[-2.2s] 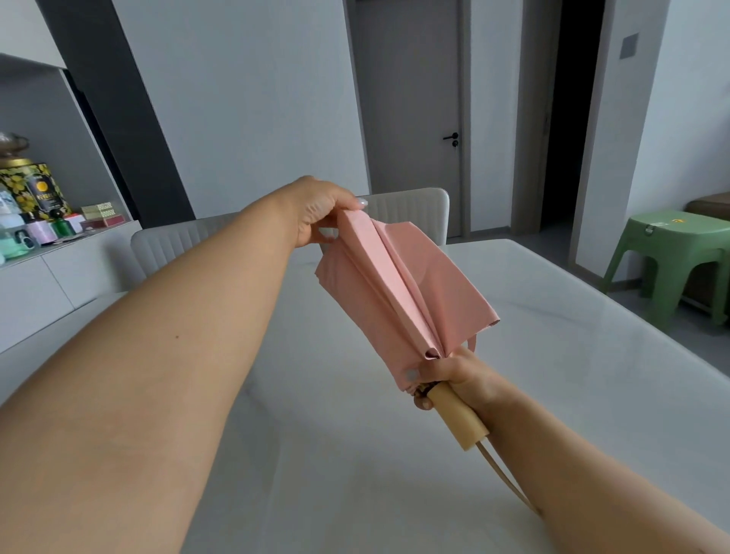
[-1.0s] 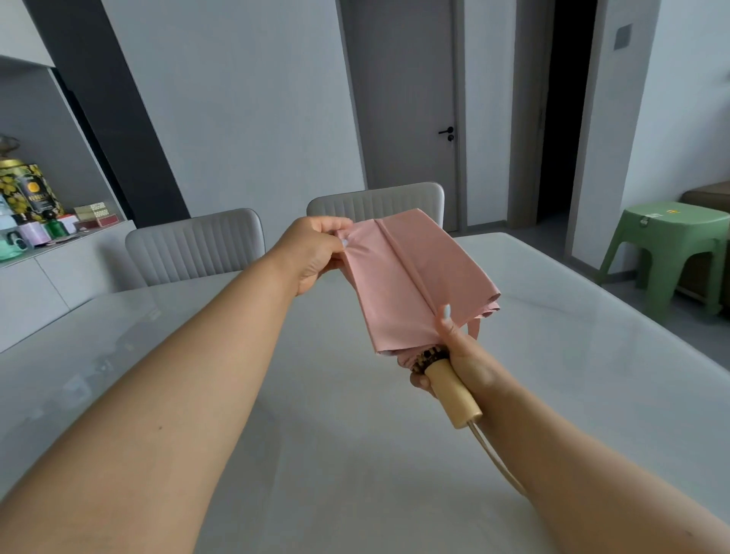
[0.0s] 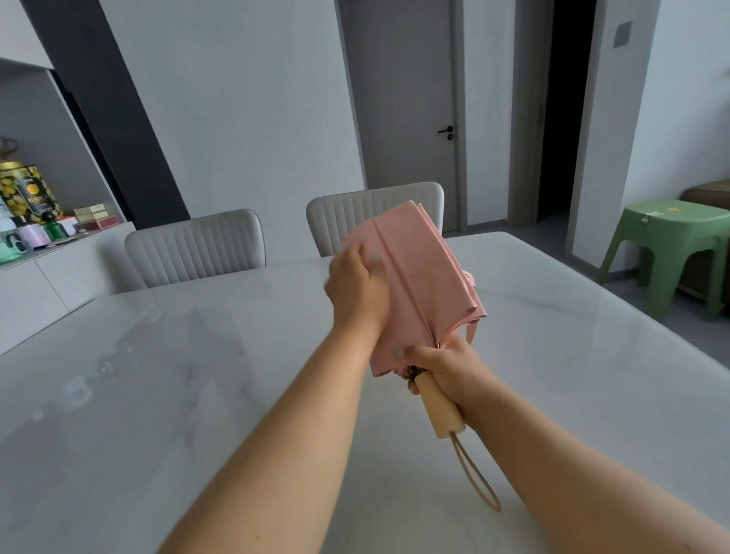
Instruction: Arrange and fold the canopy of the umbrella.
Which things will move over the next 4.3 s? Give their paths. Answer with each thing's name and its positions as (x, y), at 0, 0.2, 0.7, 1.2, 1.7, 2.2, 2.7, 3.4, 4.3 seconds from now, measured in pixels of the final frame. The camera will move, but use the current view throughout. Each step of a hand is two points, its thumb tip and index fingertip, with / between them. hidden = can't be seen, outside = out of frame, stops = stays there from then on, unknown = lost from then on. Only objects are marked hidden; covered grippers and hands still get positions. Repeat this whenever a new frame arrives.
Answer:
pink folding umbrella: (411, 299) (402, 308) (394, 321) (398, 319) (384, 324) (392, 308) (391, 310) (405, 309) (401, 309)
left hand: (371, 256)/(360, 237) (364, 274)/(340, 252) (354, 289)/(334, 270) (340, 257)/(342, 255) (350, 188)/(349, 224) (362, 182)/(360, 216) (346, 207)/(340, 199) (382, 275)/(367, 289) (344, 249)/(347, 236)
right hand: (398, 362)/(398, 336) (398, 372)/(395, 345) (395, 381)/(374, 359) (400, 381)/(396, 361) (395, 398)/(388, 380) (402, 384)/(392, 363) (403, 386)/(394, 363) (397, 352)/(389, 328) (394, 371)/(394, 362)

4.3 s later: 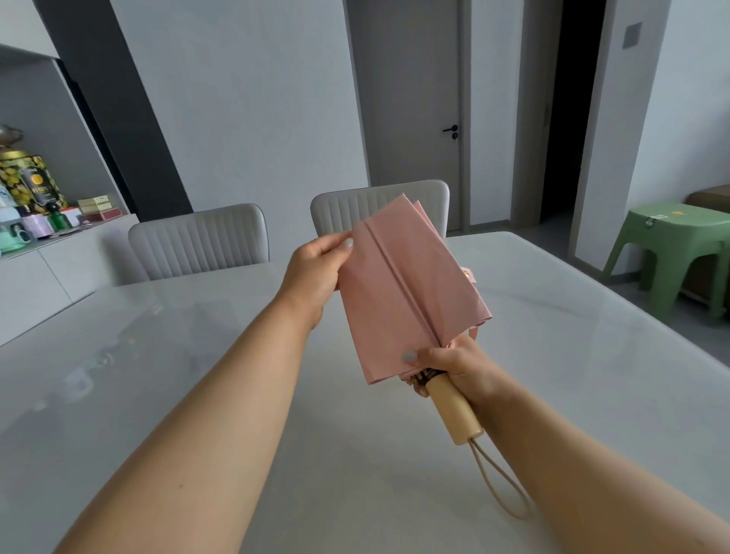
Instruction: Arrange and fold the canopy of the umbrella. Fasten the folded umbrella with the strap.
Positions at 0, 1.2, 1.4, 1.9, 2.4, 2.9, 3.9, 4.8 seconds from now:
pink folding umbrella: (408, 304) (395, 309) (370, 304) (338, 311) (331, 319) (326, 321) (333, 327) (367, 327)
left hand: (351, 243)/(354, 229) (372, 287)/(395, 292) (353, 279)/(366, 292) (318, 291)/(343, 289) (323, 293)/(341, 294) (315, 297)/(348, 288) (331, 298)/(357, 295) (383, 310)/(406, 317)
right hand: (402, 364)/(401, 356) (396, 372)/(386, 359) (382, 358)/(381, 340) (371, 357)/(373, 393) (364, 388)/(389, 385) (352, 406)/(368, 402) (353, 388)/(344, 408) (412, 315)/(390, 348)

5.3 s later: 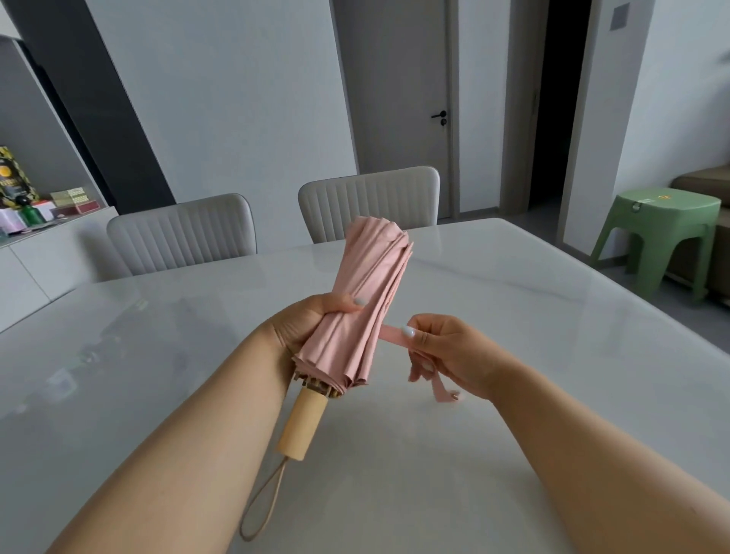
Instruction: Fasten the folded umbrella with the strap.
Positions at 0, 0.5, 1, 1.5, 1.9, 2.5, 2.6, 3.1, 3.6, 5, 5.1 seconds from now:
pink folding umbrella: (351, 322) (373, 347) (399, 356) (387, 382) (400, 385) (402, 409) (400, 410) (413, 427) (416, 431) (423, 433) (412, 424)
left hand: (370, 317)/(379, 324) (403, 358)/(376, 335) (380, 336)/(370, 338) (342, 302)/(361, 323) (390, 361)/(358, 392) (396, 436)/(383, 398) (395, 425)/(375, 394) (402, 415)/(389, 385) (414, 443)/(397, 429) (419, 470)/(397, 423) (407, 454)/(393, 422)
right hand: (396, 329)/(416, 353) (421, 380)/(434, 387) (434, 369)/(417, 374) (380, 331)/(373, 329) (395, 335)/(390, 333) (412, 367)/(401, 369) (397, 391)/(393, 395) (418, 392)/(410, 393) (426, 417)/(412, 419) (396, 408)/(438, 389) (409, 380)/(442, 372)

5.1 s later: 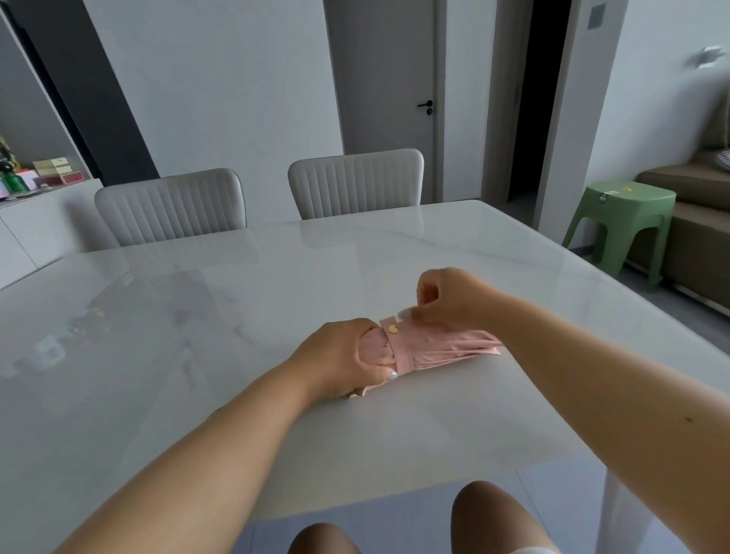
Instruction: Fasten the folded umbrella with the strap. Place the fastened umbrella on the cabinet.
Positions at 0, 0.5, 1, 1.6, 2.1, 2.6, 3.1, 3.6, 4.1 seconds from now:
pink folding umbrella: (399, 348) (393, 318) (388, 297) (385, 300) (375, 288) (364, 293) (359, 298) (340, 281) (279, 224)
left hand: (395, 371)/(384, 348) (393, 343)/(381, 332) (375, 310)/(385, 332) (362, 313)/(380, 337) (361, 300)/(371, 324) (357, 300)/(351, 316) (352, 304)/(349, 323) (328, 283)/(336, 309) (261, 220)/(276, 243)
right hand: (398, 314)/(426, 308) (471, 282)/(489, 264) (476, 281)/(470, 214) (468, 188)/(440, 221) (459, 236)/(468, 236) (440, 256)/(449, 263) (430, 257)/(440, 266) (395, 231)/(393, 224) (318, 171)/(316, 203)

